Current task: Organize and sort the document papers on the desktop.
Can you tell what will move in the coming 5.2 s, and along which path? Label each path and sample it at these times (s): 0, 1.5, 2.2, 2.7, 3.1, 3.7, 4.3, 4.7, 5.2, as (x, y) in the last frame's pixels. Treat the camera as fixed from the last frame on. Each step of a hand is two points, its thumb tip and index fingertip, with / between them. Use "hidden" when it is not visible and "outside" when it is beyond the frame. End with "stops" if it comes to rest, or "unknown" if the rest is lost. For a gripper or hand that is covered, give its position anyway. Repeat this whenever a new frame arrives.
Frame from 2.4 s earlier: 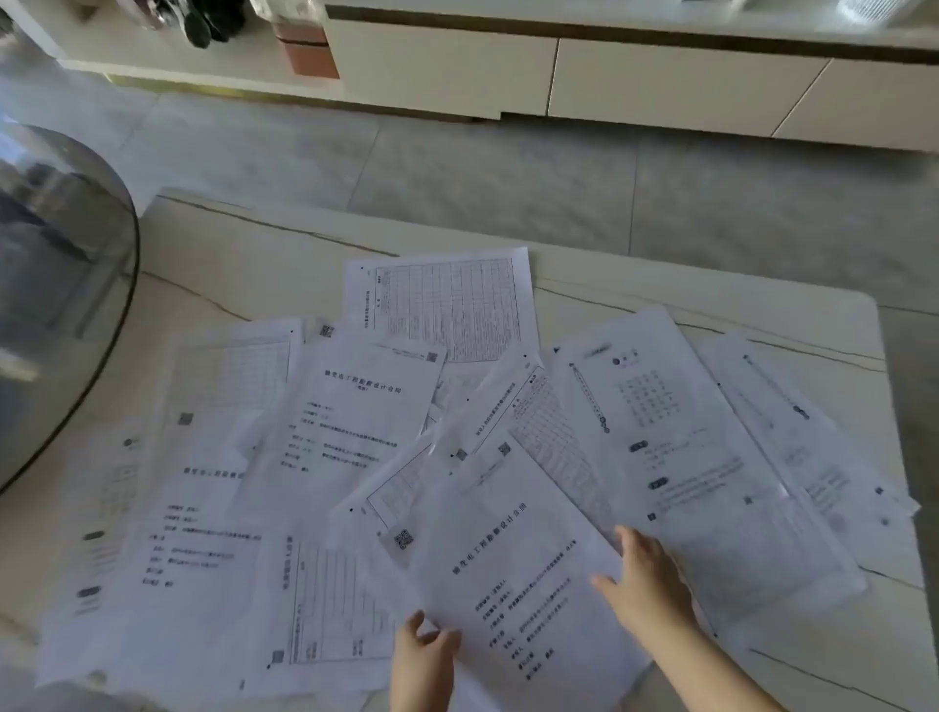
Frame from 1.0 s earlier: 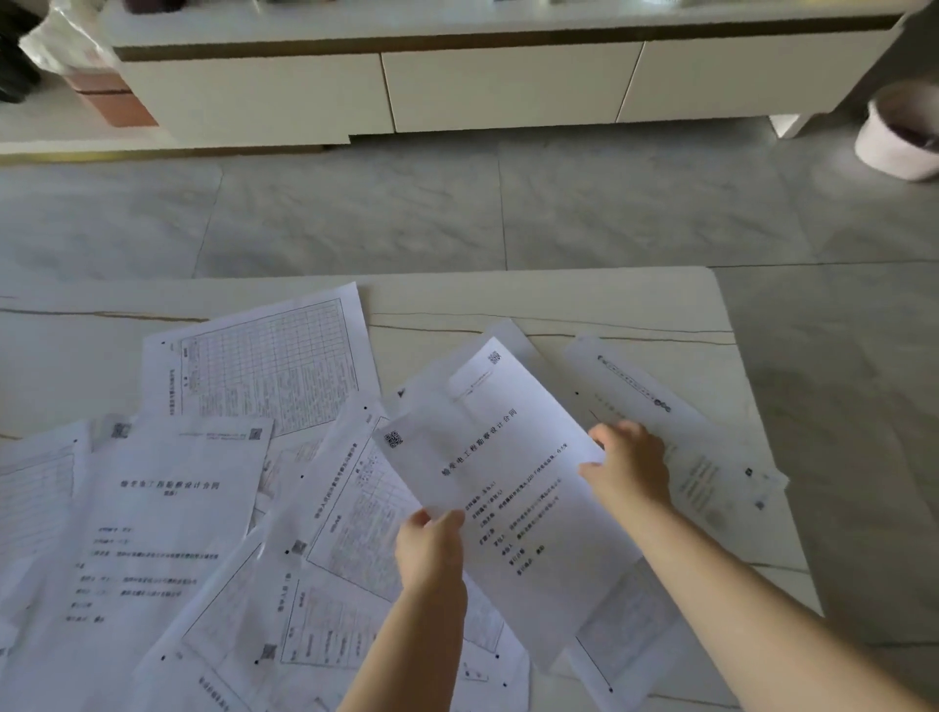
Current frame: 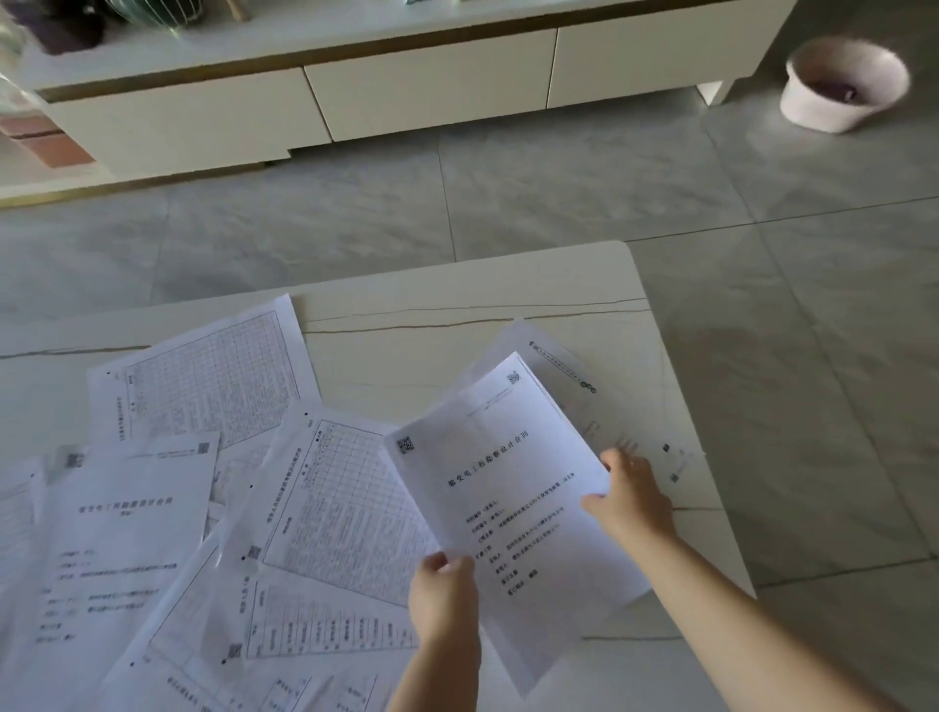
paper stack with contract cover: (516, 514) (570, 434) (368, 422) (297, 561) (304, 572) (313, 590) (324, 594) (244, 657) (323, 583)
left hand: (466, 570)/(469, 561) (508, 476)/(470, 475) (189, 513)/(295, 490) (261, 635)/(261, 629) (259, 629)/(258, 641) (296, 656)/(295, 662) (303, 656)/(301, 674) outside (218, 594)/(176, 558)
right hand: (591, 495)/(598, 476) (621, 427)/(615, 405) (419, 399)/(409, 386) (363, 519)/(369, 511) (362, 525)/(375, 513) (376, 511)/(382, 495) (391, 518)/(381, 497) (334, 555)/(327, 556) (373, 626)/(415, 590)

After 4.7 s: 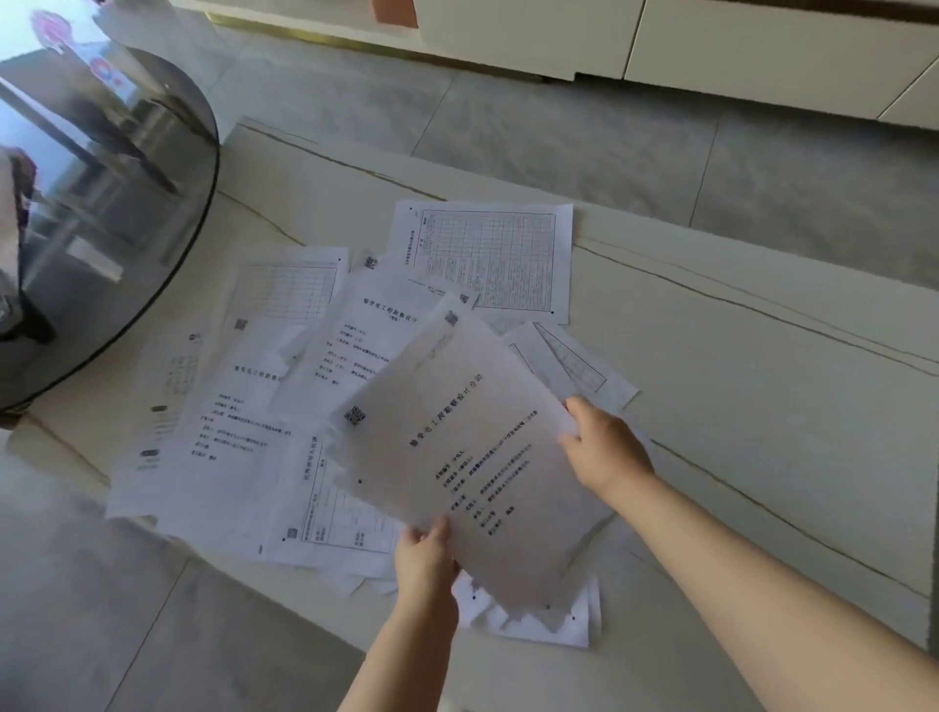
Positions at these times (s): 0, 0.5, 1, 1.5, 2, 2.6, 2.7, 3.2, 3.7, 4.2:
paper stack with contract cover: (477, 462) (525, 454) (529, 482) (536, 490) (528, 493) (541, 492) (536, 496) (513, 504) (579, 522) (716, 478)
left hand: (447, 519)/(448, 523) (447, 411)/(422, 370) (453, 486)/(435, 478) (452, 532)/(458, 505) (423, 475)/(428, 462) (456, 448)/(452, 430) (456, 453)/(451, 441) (426, 503)/(428, 498) (476, 509)/(445, 475) (634, 483)/(631, 460)
right hand: (573, 430)/(570, 428) (551, 501)/(587, 495) (568, 525)/(584, 542) (611, 578)/(586, 533) (576, 539)/(579, 535) (555, 500)/(578, 511) (556, 500)/(573, 509) (547, 525)/(578, 523) (625, 557)/(631, 532) (796, 610)/(797, 571)

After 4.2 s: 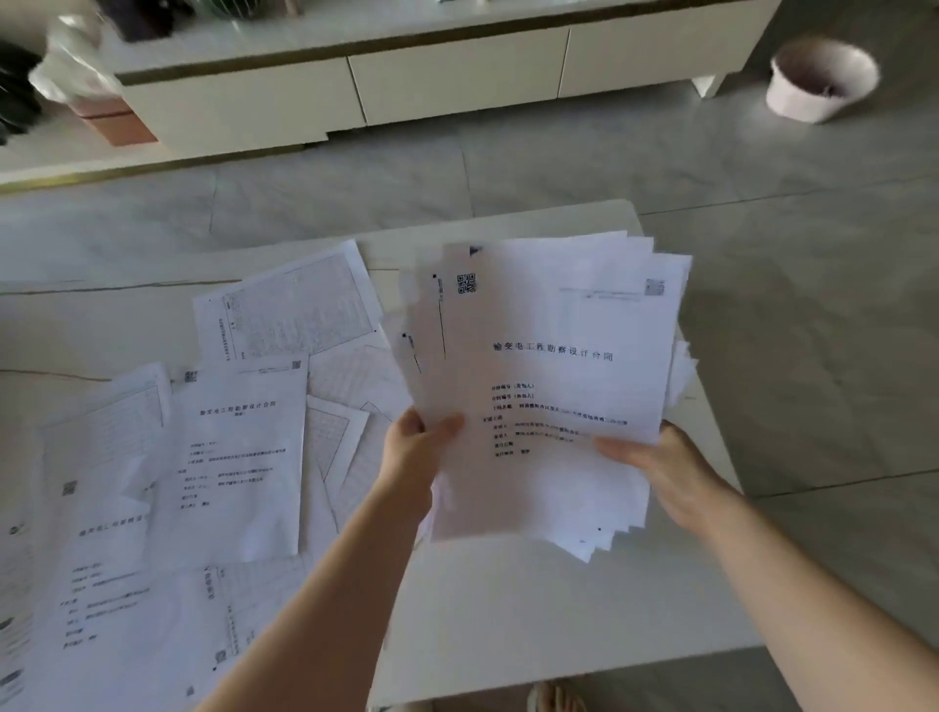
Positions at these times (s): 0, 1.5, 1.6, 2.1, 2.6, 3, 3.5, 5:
paper stack with contract cover: (546, 393) (564, 398) (563, 403) (591, 460) (558, 451) stops
paper stack with subtitled contract cover: (232, 460) (232, 460) (232, 460) (232, 460) (232, 460) (232, 460) (253, 464) (270, 465)
left hand: (460, 424)/(455, 409) (498, 473)/(487, 451) (507, 510)/(491, 484) (526, 540)/(512, 508) (408, 605)/(404, 573) (184, 607)/(182, 575) (163, 541)/(140, 520) (191, 519)/(191, 522)
right hand: (596, 447)/(591, 422) (639, 474)/(650, 444) (619, 512)/(624, 479) (664, 520)/(670, 497) (534, 560)/(548, 511) (303, 557)/(324, 517) (281, 509)/(302, 492) (310, 440)/(309, 430)

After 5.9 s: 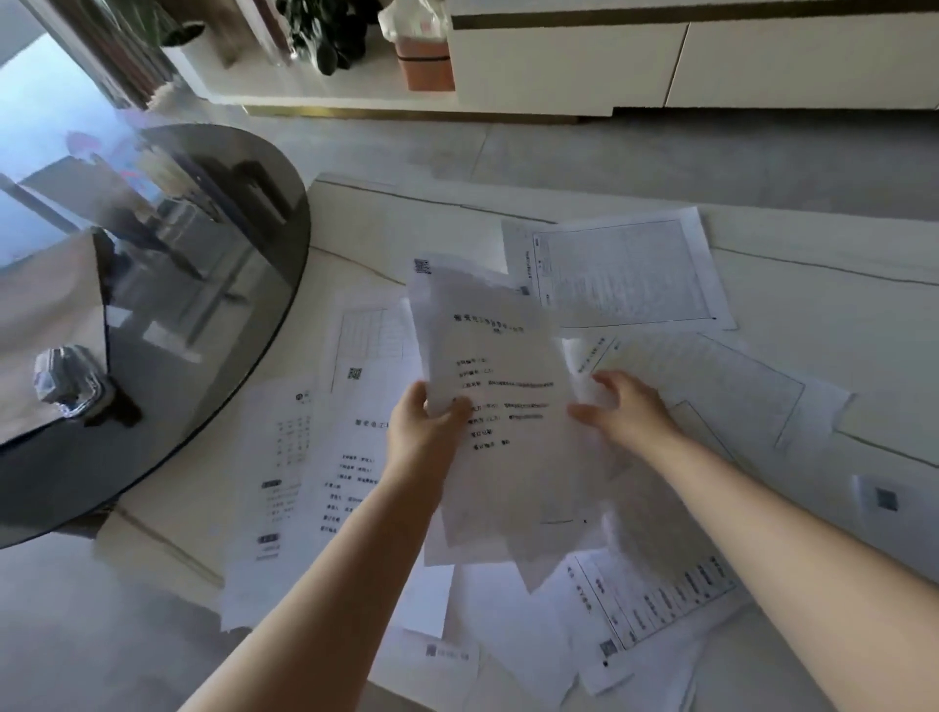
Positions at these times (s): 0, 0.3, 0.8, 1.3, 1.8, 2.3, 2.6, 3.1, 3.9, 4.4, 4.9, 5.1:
paper stack with subtitled contract cover: (499, 411) (492, 374) (551, 276) (622, 289) (612, 303) (589, 274) (577, 254) (668, 485) (694, 535) (600, 463) (533, 448) (534, 443)
left hand: (469, 398)/(459, 390) (476, 342)/(475, 329) (488, 246)/(479, 236) (554, 247)/(554, 241) (563, 259)/(542, 244) (544, 229)/(561, 214) (509, 213)/(530, 209) (587, 433)/(582, 424) (583, 497)/(583, 471) (514, 463)/(502, 457) (479, 487)/(479, 482) (481, 486)/(481, 480)
right hand: (564, 405)/(592, 373) (551, 367)/(573, 364) (615, 300)/(612, 291) (657, 324)/(670, 323) (646, 315)/(646, 316) (618, 309)/(623, 310) (613, 326)/(587, 323) (729, 541)/(729, 557) (756, 589)/(754, 582) (673, 468)/(677, 451) (602, 418)/(619, 401) (604, 421)/(629, 402)

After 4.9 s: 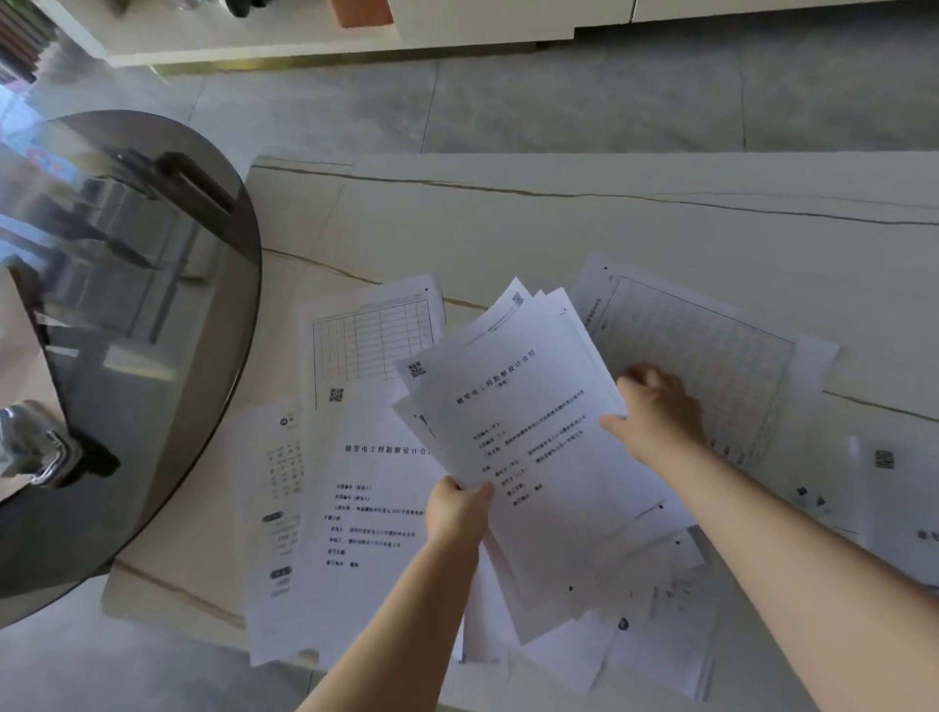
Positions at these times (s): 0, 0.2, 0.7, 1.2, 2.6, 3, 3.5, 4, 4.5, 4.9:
paper stack with subtitled contract cover: (536, 448) (536, 442) (564, 443) (675, 385) (789, 404) (734, 463) (767, 484) outside outside outside
left hand: (486, 494)/(484, 489) (487, 492)/(485, 485) (513, 476)/(513, 467) (602, 440)/(607, 436) (658, 440)/(654, 442) (593, 477)/(574, 429) (539, 492)/(508, 445) (688, 490)/(646, 441) (933, 562)/(875, 582) (618, 563)/(625, 570)
right hand: (602, 409)/(617, 386) (604, 412)/(628, 388) (632, 412)/(641, 398) (736, 378)/(753, 366) (893, 389)/(864, 360) (817, 469)/(801, 444) (844, 527)/(831, 490) outside outside outside

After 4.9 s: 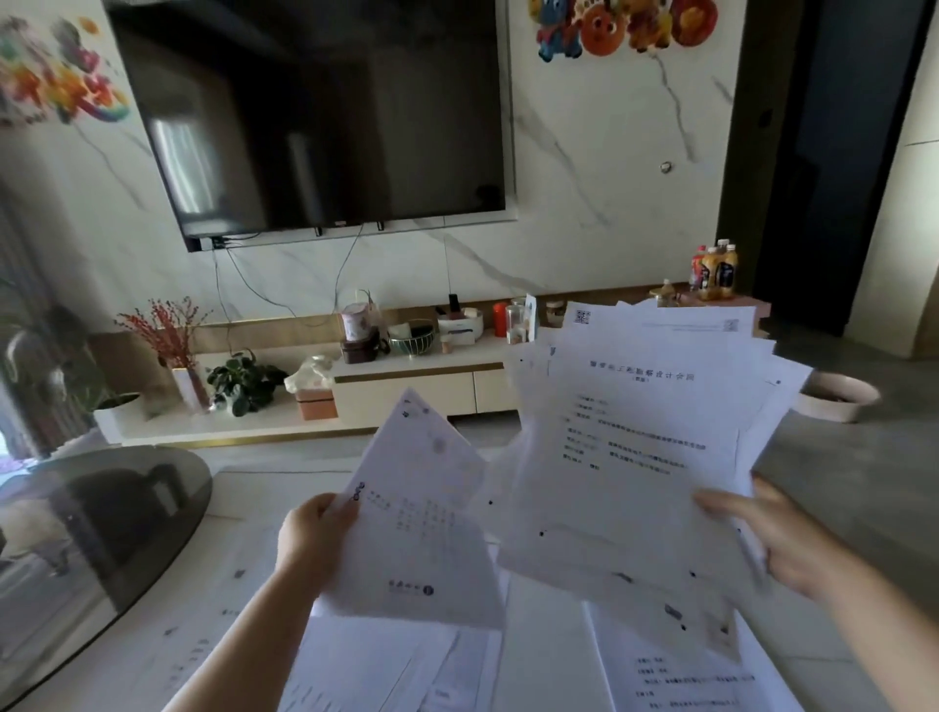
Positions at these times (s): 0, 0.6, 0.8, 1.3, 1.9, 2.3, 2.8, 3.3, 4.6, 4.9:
paper stack with subtitled contract cover: (646, 455) (508, 543) (487, 526) (470, 534) (472, 563) (469, 558) (470, 545) (466, 542) (462, 530) (465, 544)
left hand: (354, 502)/(358, 510) (422, 517)/(437, 527) (429, 536)/(421, 537) (402, 518)/(389, 512) (411, 562)/(403, 546) (413, 546)/(392, 539) (415, 539)/(400, 523) (405, 518)/(391, 515) (405, 531)/(398, 531) (406, 549)/(402, 551)
right hand: (694, 493)/(687, 472) (569, 542)/(572, 506) (536, 533)/(558, 492) (539, 491)/(535, 465) (531, 558)/(526, 519) (524, 563)/(543, 516) (525, 579)/(527, 530) (517, 528)/(522, 500) (511, 529)/(509, 506) (521, 550)/(517, 528)

